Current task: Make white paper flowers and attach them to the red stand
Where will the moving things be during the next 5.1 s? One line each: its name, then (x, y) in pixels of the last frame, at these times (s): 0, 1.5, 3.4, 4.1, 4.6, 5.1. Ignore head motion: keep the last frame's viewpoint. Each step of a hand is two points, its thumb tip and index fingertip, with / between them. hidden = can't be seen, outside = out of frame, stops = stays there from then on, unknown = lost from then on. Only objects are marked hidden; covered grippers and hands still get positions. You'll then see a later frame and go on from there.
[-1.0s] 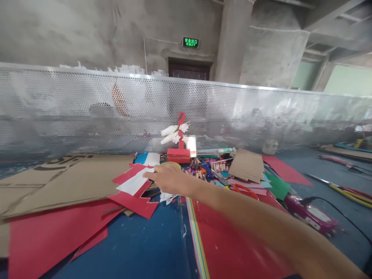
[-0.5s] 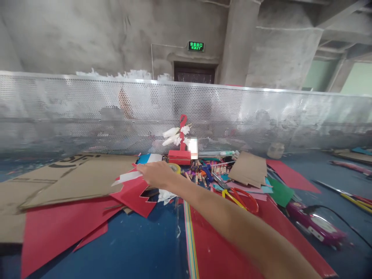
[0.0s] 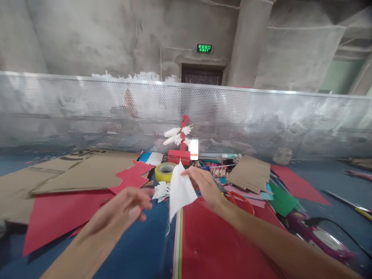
white paper sheet: (180, 191) (184, 171) (175, 165) (167, 163) (162, 154) (163, 154)
yellow-handled scissors: (218, 198) (218, 198) (223, 195) (211, 175) (202, 170) (209, 169)
right hand: (189, 170)/(181, 177) (191, 173)/(186, 160) (224, 198)/(231, 195) (211, 180)/(204, 172) (207, 185)/(196, 169) (212, 177)/(211, 178)

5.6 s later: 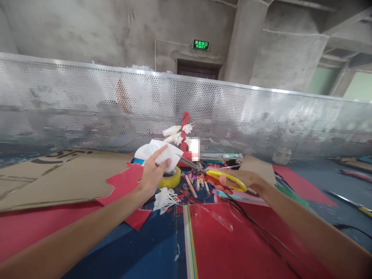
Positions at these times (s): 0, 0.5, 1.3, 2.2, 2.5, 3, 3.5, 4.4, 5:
white paper sheet: (162, 155) (166, 157) (165, 157) (165, 158) (168, 159) (169, 159) (173, 164) (182, 175) (182, 171)
yellow-handled scissors: (213, 172) (208, 175) (208, 175) (207, 175) (207, 175) (205, 176) (208, 175) (222, 178) (219, 176)
right hand: (214, 184)/(216, 184) (210, 181)/(209, 184) (205, 181)/(207, 182) (205, 180)/(204, 181) (205, 181)/(201, 181) (200, 182)/(199, 182) (204, 181)/(203, 180) (223, 185)/(214, 180) (221, 185)/(212, 178)

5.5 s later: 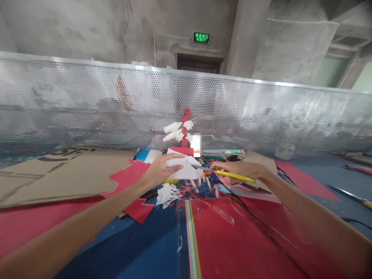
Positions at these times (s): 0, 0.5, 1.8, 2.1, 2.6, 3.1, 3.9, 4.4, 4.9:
white paper sheet: (185, 168) (185, 166) (192, 173) (193, 175) (193, 176) (193, 176) (192, 176) (192, 179) (186, 180)
narrow white paper strip: hidden hidden hidden hidden hidden hidden hidden (183, 157) (191, 155)
yellow-handled scissors: (221, 173) (220, 172) (220, 172) (220, 174) (220, 173) (220, 172) (221, 174) (238, 176) (238, 195)
right hand: (221, 183)/(213, 176) (216, 179)/(212, 175) (218, 181)/(210, 173) (217, 183)/(207, 174) (214, 182)/(212, 178) (217, 180)/(212, 175) (215, 182)/(212, 179) (235, 185)/(235, 180) (240, 198)/(246, 193)

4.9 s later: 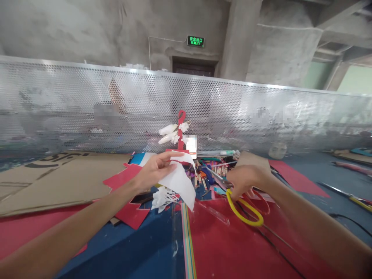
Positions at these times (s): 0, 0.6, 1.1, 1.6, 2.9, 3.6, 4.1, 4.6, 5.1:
white paper sheet: (180, 183) (189, 194) (222, 190) (221, 198) stops
narrow white paper strip: (185, 158) (189, 161) (178, 163) (186, 182) (188, 177) (188, 178) (185, 178) (186, 180) (187, 180)
yellow-handled scissors: (232, 196) (232, 211) stops
left hand: (177, 167)/(182, 157) (181, 169)/(186, 158) (176, 161)/(173, 156) (188, 176)/(187, 162) (188, 175)/(182, 179) (189, 176)/(185, 180) (189, 176)/(181, 174) (189, 175)/(185, 177) (190, 175)/(187, 178)
right hand: (234, 199)/(240, 194) (194, 200)/(190, 194) (221, 183)/(214, 175) (189, 182)/(190, 177) (190, 176)/(196, 171) (189, 176)/(191, 177) (189, 175)/(189, 176) (189, 176)/(190, 180) (189, 176)/(190, 181)

